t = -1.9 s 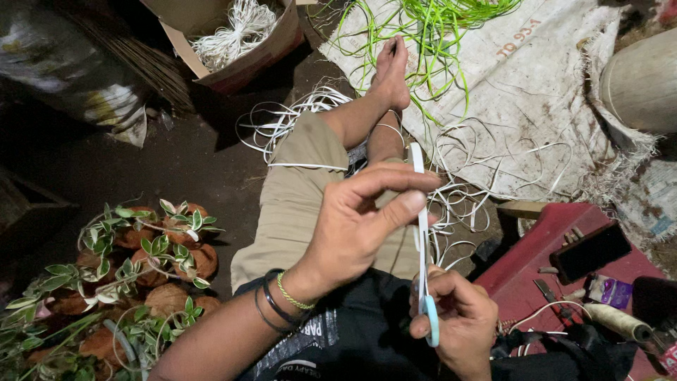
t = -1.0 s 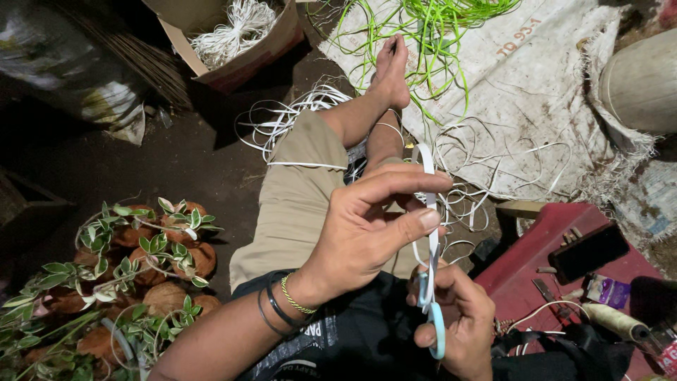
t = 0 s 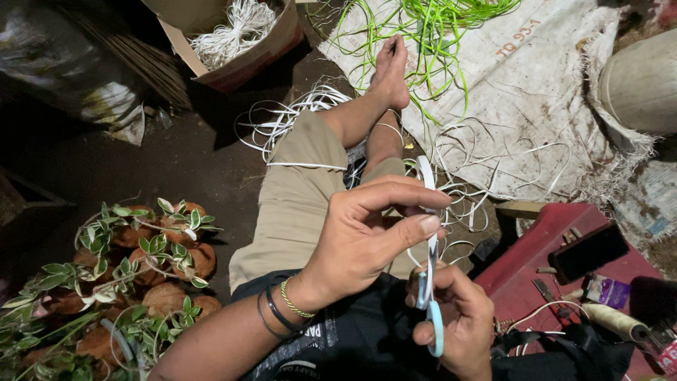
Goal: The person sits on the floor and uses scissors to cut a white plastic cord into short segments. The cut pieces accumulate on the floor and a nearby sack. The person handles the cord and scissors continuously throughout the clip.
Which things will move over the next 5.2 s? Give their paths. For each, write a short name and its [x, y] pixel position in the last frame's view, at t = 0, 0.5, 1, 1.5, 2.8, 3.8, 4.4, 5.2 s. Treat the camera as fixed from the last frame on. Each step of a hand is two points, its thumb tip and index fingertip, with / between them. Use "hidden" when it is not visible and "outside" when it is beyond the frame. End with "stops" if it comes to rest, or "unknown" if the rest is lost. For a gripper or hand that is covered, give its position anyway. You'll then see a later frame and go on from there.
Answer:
flat white plastic cord: [432, 214] [419, 201] [431, 209] [418, 195] [423, 204] [434, 210] stops
left hand: [431, 225]/[443, 204] [420, 196]/[435, 178] [428, 224]/[441, 193] [415, 207]/[424, 163] [423, 204]/[436, 183] [432, 222]/[448, 193] [430, 220]/[445, 191] [425, 226]/[441, 192]
right hand: [419, 337]/[420, 290] [401, 318]/[419, 297] [419, 331]/[421, 287] [400, 324]/[420, 303] [401, 328]/[424, 303] [423, 341]/[423, 292] [415, 336]/[427, 301] [426, 334]/[426, 290]

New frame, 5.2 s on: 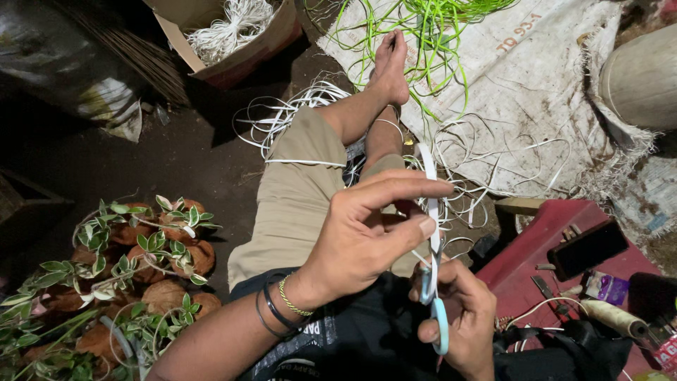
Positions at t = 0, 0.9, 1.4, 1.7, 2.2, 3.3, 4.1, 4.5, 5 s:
flat white plastic cord: [433, 210] [433, 209] [426, 203] [431, 203] [428, 203] [423, 208] [431, 210] [434, 219] [427, 227]
left hand: [426, 225]/[442, 191] [425, 224]/[445, 192] [419, 222]/[434, 172] [432, 216]/[447, 189] [429, 214]/[445, 180] [425, 210]/[434, 189] [431, 223]/[442, 196] [430, 222]/[441, 208] [420, 222]/[440, 205]
right hand: [426, 333]/[425, 289] [415, 329]/[428, 300] [415, 333]/[423, 297] [424, 333]/[423, 287] [416, 332]/[422, 296] [406, 331]/[420, 294] [414, 336]/[423, 299] [422, 343]/[427, 303] [414, 346]/[425, 307]

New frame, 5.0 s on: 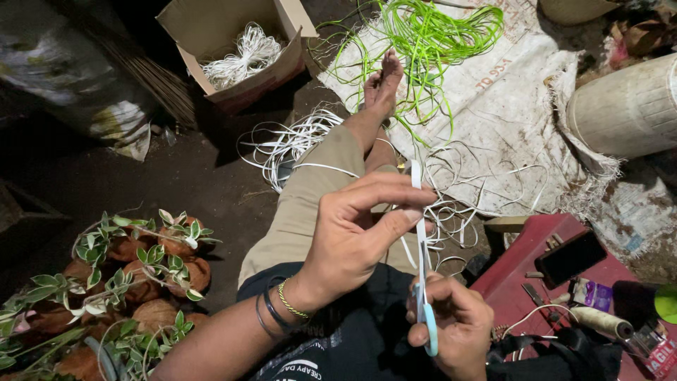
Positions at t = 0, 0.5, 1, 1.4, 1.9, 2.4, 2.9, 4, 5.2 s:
light blue-handled scissors: [424, 294] [426, 293] [403, 290] [471, 305] [474, 297] [457, 301] [409, 283] [424, 298] [417, 295]
flat white plastic cord: [420, 217] [428, 218] [394, 201] [326, 176] [361, 191] [401, 188] [406, 204] [426, 198] [433, 206]
left hand: [414, 213]/[430, 198] [426, 230]/[438, 206] [395, 201]/[397, 180] [333, 187]/[326, 133] [373, 182]/[374, 109] [401, 196]/[408, 170] [410, 206]/[415, 191] [427, 205]/[435, 190] [433, 213]/[443, 196]
right hand: [410, 336]/[419, 305] [418, 334]/[416, 292] [389, 325]/[403, 304] [449, 315]/[466, 289] [463, 306]/[471, 288] [449, 317]/[463, 295] [417, 300]/[413, 283] [435, 307]/[430, 291] [415, 313]/[424, 285]

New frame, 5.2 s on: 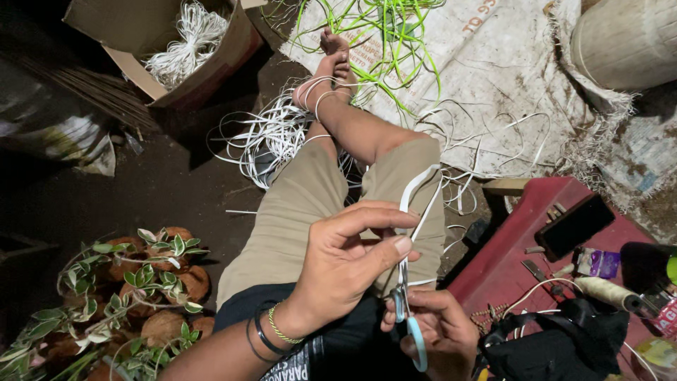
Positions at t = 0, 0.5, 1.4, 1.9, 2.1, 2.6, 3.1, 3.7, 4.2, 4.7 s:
left hand: [403, 244]/[413, 221] [399, 239]/[413, 218] [398, 241]/[407, 211] [395, 242]/[407, 216] [392, 231]/[406, 217] [398, 242]/[408, 213] [404, 243]/[413, 225] [398, 231]/[408, 213] [403, 240]/[412, 222] [409, 242]/[419, 230]
right hand: [404, 328]/[412, 296] [418, 328]/[414, 303] [417, 326]/[417, 300] [416, 319]/[417, 299] [404, 323]/[413, 304] [407, 324]/[415, 297] [422, 321]/[422, 298] [421, 321]/[417, 302] [412, 319]/[418, 299] [408, 326]/[421, 296]

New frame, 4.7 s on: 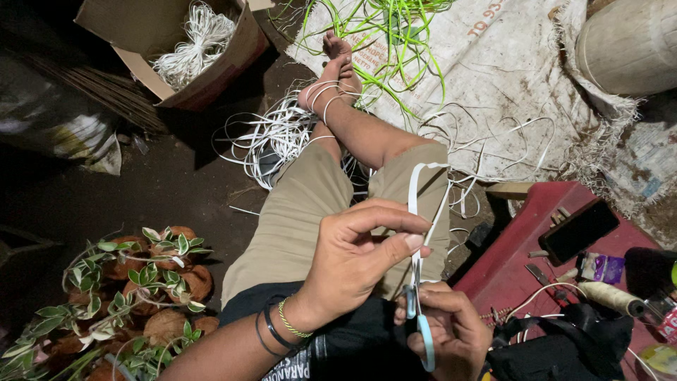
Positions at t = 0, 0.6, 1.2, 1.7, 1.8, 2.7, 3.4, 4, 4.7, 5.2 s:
flat white plastic cord: [415, 237] [415, 234] [411, 230] [411, 227] [411, 227] [421, 237] [416, 231] [410, 223] [415, 228] [413, 227]
left hand: [412, 240]/[422, 229] [412, 238]/[423, 225] [411, 230]/[422, 217] [409, 228]/[419, 209] [411, 228]/[421, 212] [417, 241]/[427, 224] [415, 235]/[425, 219] [411, 228]/[421, 206] [414, 235]/[423, 212] [411, 230]/[421, 213]
right hand: [411, 325]/[423, 295] [412, 328]/[426, 297] [410, 324]/[423, 298] [423, 330]/[424, 303] [409, 332]/[423, 301] [419, 339]/[429, 298] [410, 327]/[426, 295] [408, 324]/[418, 294] [415, 332]/[423, 292] [416, 329]/[424, 289]

